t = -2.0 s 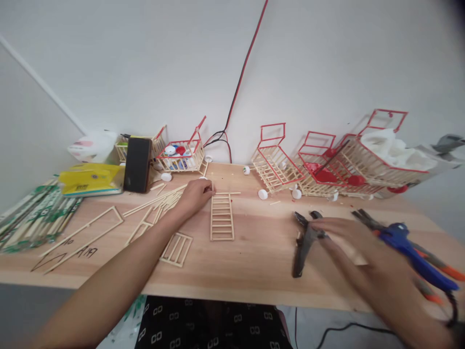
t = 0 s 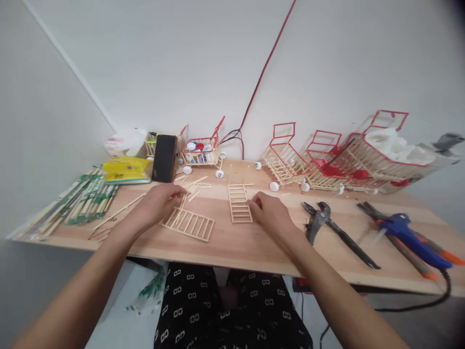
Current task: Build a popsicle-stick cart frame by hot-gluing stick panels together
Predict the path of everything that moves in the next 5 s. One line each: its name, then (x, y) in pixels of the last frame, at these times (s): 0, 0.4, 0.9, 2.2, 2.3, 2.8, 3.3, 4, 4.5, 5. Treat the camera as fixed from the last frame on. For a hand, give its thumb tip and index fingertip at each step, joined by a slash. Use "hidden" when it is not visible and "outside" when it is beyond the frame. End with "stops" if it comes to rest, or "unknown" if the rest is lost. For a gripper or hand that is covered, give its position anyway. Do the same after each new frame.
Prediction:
ladder-shaped wooden stick panel: (239, 203) (239, 201) (238, 202) (240, 202) (241, 201) (242, 196) (242, 196) (246, 199) (244, 204) (244, 193)
ladder-shaped wooden stick panel: (190, 224) (189, 223) (195, 211) (224, 222) (227, 222) (226, 221) (245, 228) (265, 221) (265, 228) (268, 221)
left hand: (182, 197)/(187, 195) (175, 210)/(176, 209) (184, 199)/(182, 194) (206, 211)/(208, 209) (207, 212)/(209, 210) (211, 211)/(212, 210) (214, 184)/(213, 179) (232, 186)/(226, 185) (226, 187)/(225, 189) (224, 191)/(221, 190)
right hand: (252, 202)/(254, 207) (248, 196)/(251, 204) (245, 190)/(248, 196) (246, 188)/(240, 188) (246, 193)/(240, 192) (234, 210)/(239, 213) (252, 218)/(250, 223) (274, 212)/(268, 217) (276, 216)/(270, 223) (280, 214)/(278, 219)

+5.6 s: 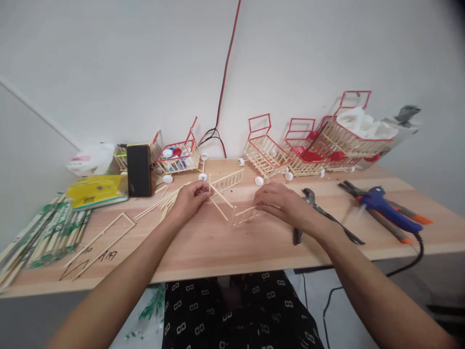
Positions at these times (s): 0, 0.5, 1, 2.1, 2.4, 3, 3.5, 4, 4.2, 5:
ladder-shaped wooden stick panel: (225, 183) (225, 188) (222, 192) (221, 195) stops
left hand: (214, 194)/(212, 195) (213, 199)/(212, 201) (215, 202)/(214, 204) (217, 205)/(217, 206) (216, 205)/(216, 208) (216, 206)/(216, 200) (218, 205)/(224, 201) (221, 207)/(223, 208) stops

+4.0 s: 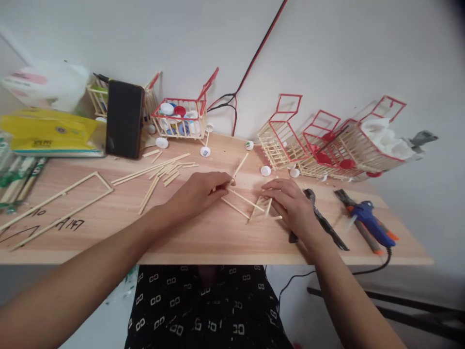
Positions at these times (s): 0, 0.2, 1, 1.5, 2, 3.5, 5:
ladder-shaped wooden stick panel: (237, 175) (237, 176) (238, 177) (238, 175) (239, 174) (217, 160) (249, 193)
ladder-shaped wooden stick panel: (261, 207) (261, 206) (261, 204) (259, 202) (260, 204) (252, 193) (255, 176)
left hand: (226, 191)/(228, 193) (227, 192)/(230, 194) (228, 193)/(232, 195) (225, 193)/(238, 185) (227, 192)/(234, 186) (215, 172)/(213, 168) (255, 209)/(242, 208)
right hand: (270, 198)/(259, 195) (271, 198)/(259, 194) (270, 197)/(258, 191) (272, 197)/(259, 187) (285, 201)/(279, 183) (248, 215)/(251, 213) (281, 206)/(264, 203)

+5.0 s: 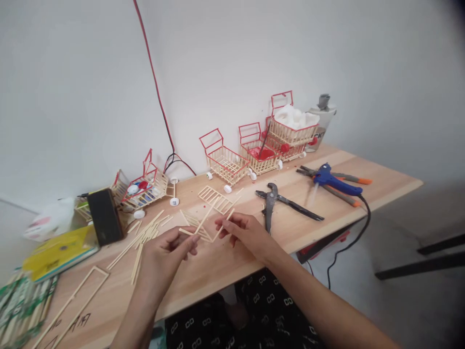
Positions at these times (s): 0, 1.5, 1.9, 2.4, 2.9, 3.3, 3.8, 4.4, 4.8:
ladder-shaped wooden stick panel: (193, 226) (204, 209) (198, 212) (197, 205) stops
blue hot glue gun: (331, 179) (331, 179) (328, 178) (334, 164) (272, 189) stops
left hand: (198, 236)/(196, 239) (211, 217)/(211, 216) (200, 216)/(204, 214) stops
right hand: (221, 222)/(216, 225) (274, 201)/(267, 199) (326, 186)/(334, 176) (329, 172)/(323, 178) (276, 194)/(276, 210) (275, 194)/(276, 212) (276, 193)/(277, 210) (278, 193)/(282, 212) (277, 192)/(283, 212)

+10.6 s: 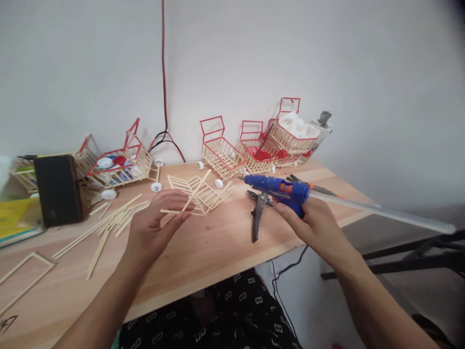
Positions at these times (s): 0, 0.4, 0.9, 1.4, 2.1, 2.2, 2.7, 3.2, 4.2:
ladder-shaped wooden stick panel: (186, 195) (185, 194) (182, 191) (172, 190) (131, 216) (129, 219) (119, 232) (147, 242) (171, 231)
ladder-shaped wooden stick panel: (206, 192) (206, 192) (206, 192) (206, 192) (204, 199) (207, 198) (206, 203) (199, 196) (197, 199)
blue hot glue gun: (281, 190) (298, 178) (316, 186) (316, 194) stops
left hand: (188, 212)/(193, 211) (188, 213)/(193, 210) (184, 207)/(189, 202) (175, 208)/(182, 203) (137, 236)/(144, 229) (137, 239)/(144, 232) (132, 250)/(138, 245) (155, 246)/(158, 246) (179, 238)/(179, 238)
right hand: (275, 205)/(275, 206) (287, 192)/(284, 176) (316, 193)/(319, 181) (293, 185)/(288, 184) (221, 209)/(223, 210) (225, 204)/(229, 204) (231, 201)/(233, 205) (220, 202)/(221, 202) (221, 211)/(218, 211)

